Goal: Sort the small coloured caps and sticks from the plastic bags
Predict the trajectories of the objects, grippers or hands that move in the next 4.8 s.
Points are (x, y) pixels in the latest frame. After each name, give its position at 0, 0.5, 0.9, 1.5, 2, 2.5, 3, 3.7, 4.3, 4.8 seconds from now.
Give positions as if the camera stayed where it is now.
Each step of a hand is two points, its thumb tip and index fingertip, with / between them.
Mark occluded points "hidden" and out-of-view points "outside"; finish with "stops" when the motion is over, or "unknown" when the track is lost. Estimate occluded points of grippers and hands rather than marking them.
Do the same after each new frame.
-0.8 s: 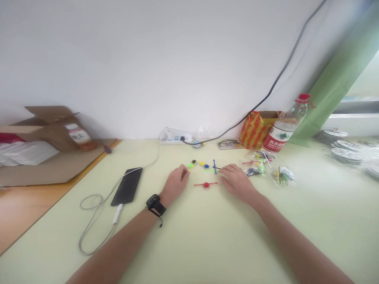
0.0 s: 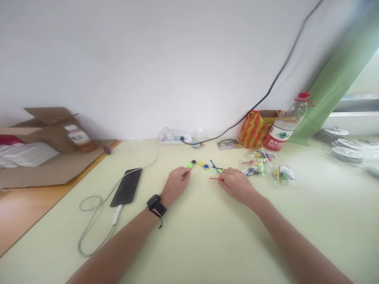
red cap with red stick: (220, 179) (233, 172) hidden hidden hidden (231, 171) stops
yellow cap: (202, 163) (202, 163) (202, 163) (202, 163) (202, 163) (203, 184) (207, 182) (208, 186) stops
yellow stick: hidden hidden hidden hidden hidden (194, 179) (199, 177) (206, 180) (207, 180) (207, 185)
left hand: (189, 173)/(194, 172) (186, 172)/(191, 171) (187, 172)/(193, 172) (187, 172)/(193, 171) (187, 171)/(193, 171) (184, 173)/(188, 175) (190, 175)/(194, 176) (198, 182)/(203, 185) (199, 182)/(203, 184) (200, 188)/(203, 190)
right hand: (222, 180)/(223, 185) (237, 173)/(236, 176) (225, 175)/(227, 179) (223, 176)/(226, 181) (223, 177)/(225, 182) (218, 183)/(218, 185) (210, 184)/(208, 183) (219, 181)/(218, 183) (215, 183)/(213, 183) (214, 186)/(214, 189)

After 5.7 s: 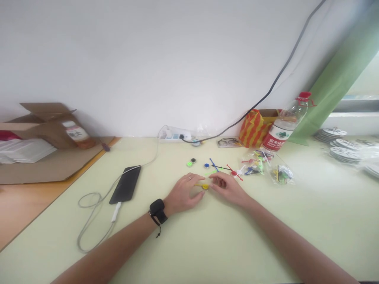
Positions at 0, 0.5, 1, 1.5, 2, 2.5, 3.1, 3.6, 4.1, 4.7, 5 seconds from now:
red cap with red stick: (234, 173) (234, 173) (234, 173) (232, 171) (232, 171) (230, 176) (229, 175) (223, 178) (215, 182) (205, 190) (202, 191)
white stick: (239, 171) hidden hidden hidden hidden hidden hidden hidden hidden (212, 192) (208, 190)
left hand: (203, 193)/(208, 182) (191, 178)/(196, 172) (188, 175)/(191, 172) (188, 175)/(191, 175) (188, 175)/(191, 176) (188, 176)/(191, 176) (188, 174)/(191, 175) (189, 174)/(191, 176) (191, 177)/(193, 176) (204, 201)/(208, 184) (205, 199)/(209, 184)
right hand: (211, 185)/(209, 180) (230, 170)/(239, 194) (236, 167)/(239, 168) (236, 174)/(239, 175) (237, 174)/(238, 178) (235, 178)/(236, 181) (231, 176)/(231, 178) (226, 180)/(223, 182) (218, 185)/(212, 186) (213, 198)/(213, 185) (211, 196)/(211, 192)

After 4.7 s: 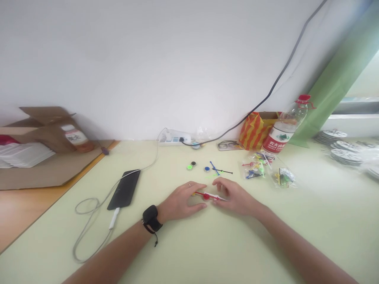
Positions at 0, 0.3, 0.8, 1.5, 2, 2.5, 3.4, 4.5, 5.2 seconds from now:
red cap with red stick: (206, 196) (203, 197) (204, 193) (177, 178) (176, 176) hidden hidden (171, 176) (171, 176)
yellow cap: hidden hidden hidden hidden hidden (186, 184) hidden (177, 177) (177, 177)
yellow stick: hidden hidden hidden (171, 201) (174, 200) (176, 192) (179, 177) (175, 178) (175, 178)
green stick: (217, 172) (217, 172) (216, 178) (215, 188) (221, 188) (220, 188) (222, 188) (205, 191) (183, 172)
white stick: (213, 196) (208, 195) (209, 192) (183, 174) (183, 172) (181, 171) hidden (180, 171) (180, 171)
left hand: (205, 206)/(209, 188) (206, 204)/(210, 188) (199, 192)/(203, 192) (179, 177)/(178, 180) (180, 177)/(177, 178) (185, 185)/(187, 185) (183, 178)/(186, 170) (198, 193)/(199, 196) (181, 176)/(183, 178)
right hand: (214, 203)/(213, 189) (211, 201)/(211, 197) (220, 189)/(214, 179) (220, 189)/(213, 191) (222, 188)/(216, 189) (223, 189)/(215, 188) (224, 188)/(218, 188) (215, 192)/(212, 194) (217, 189)/(213, 188)

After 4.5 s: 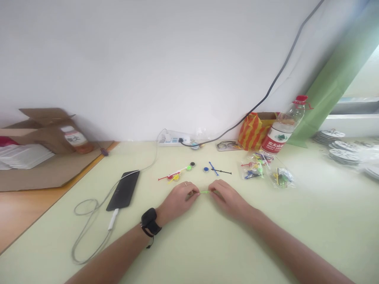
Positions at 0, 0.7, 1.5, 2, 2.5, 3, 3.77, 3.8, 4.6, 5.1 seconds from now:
green cap: (189, 168) (189, 168) (211, 190) (207, 187) (207, 189) (206, 191) (205, 195) stops
green stick: (204, 192) (182, 172) (205, 187) (206, 185) (207, 187) (205, 189) (207, 193) (207, 193) (204, 193) (201, 194)
left hand: (197, 194)/(199, 196) (181, 176)/(183, 178) (193, 191)/(200, 191) (192, 188)/(194, 190) (198, 190)/(204, 190) (199, 194)/(203, 192) (203, 207)/(206, 199) (203, 207)/(207, 198) (192, 184)/(197, 180) (188, 178)/(195, 178)
right hand: (214, 193)/(211, 194) (217, 189)/(212, 189) (216, 190)/(212, 185) (213, 194)/(209, 189) (214, 186)/(214, 187) (213, 188)/(215, 191) (214, 192)/(212, 193) (214, 192)/(212, 191) (215, 184)/(216, 198) (221, 184)/(214, 178)

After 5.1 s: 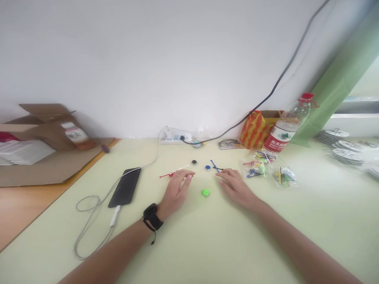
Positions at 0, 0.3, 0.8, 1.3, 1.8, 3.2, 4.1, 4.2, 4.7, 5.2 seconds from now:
blue cap: (208, 167) (208, 167) (208, 167) (208, 167) (209, 168) (219, 178) (219, 178) (218, 177) (216, 176) (215, 176)
blue stick: (215, 166) (215, 166) (216, 168) (217, 170) (219, 173) (232, 168) (229, 173) (229, 174) (227, 175) (226, 176)
left hand: (190, 176)/(196, 176) (190, 176)/(196, 176) (190, 176)/(196, 176) (191, 177)/(196, 176) (192, 178)/(196, 176) (197, 185)/(199, 182) (206, 202)/(211, 190) (206, 203)/(211, 191) (206, 203)/(211, 192) (202, 198)/(207, 193)
right hand: (223, 182)/(216, 176) (221, 183)/(217, 177) (226, 176)/(223, 175) (225, 177)/(223, 180) (226, 178)/(227, 185) (235, 171)/(235, 174) (229, 172)/(232, 173) (228, 173)/(231, 174) (229, 176)/(230, 177) (231, 178)/(229, 179)

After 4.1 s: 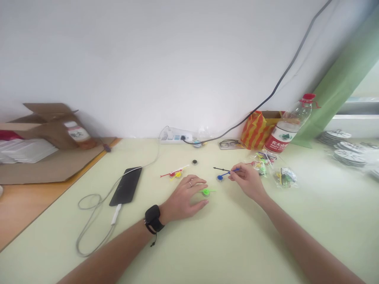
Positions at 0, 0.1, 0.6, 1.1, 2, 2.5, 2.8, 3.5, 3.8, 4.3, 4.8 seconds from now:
green cap: (206, 192) (206, 192) (206, 192) (201, 192) (187, 174) (187, 174) (187, 174) (187, 174) (187, 174) (187, 174) hidden
green stick: (208, 191) (209, 195) (208, 195) (202, 190) (184, 172) (184, 172) (184, 172) (184, 172) (184, 172) hidden hidden
blue cap: (220, 177) (218, 177) (216, 176) (215, 176) (206, 192) (209, 191) stops
blue stick: (230, 173) (229, 173) (227, 175) (227, 176) (219, 188) (209, 190) stops
left hand: (206, 202)/(211, 190) (206, 202)/(211, 191) (206, 202)/(211, 192) (203, 198)/(207, 193) (204, 197)/(209, 189) (202, 193)/(208, 192) (201, 195)/(212, 191) (203, 194)/(212, 191) (203, 194)/(210, 192) (198, 190)/(206, 180) (198, 185)/(202, 179)
right hand: (230, 172)/(233, 173) (229, 173)/(232, 174) (230, 176)/(230, 177) (232, 178)/(230, 178) (222, 189)/(225, 190) (212, 193)/(213, 193) (215, 190)/(212, 193) (217, 190)/(212, 195) (218, 190)/(212, 195) (220, 182)/(218, 176) (229, 173)/(229, 175)

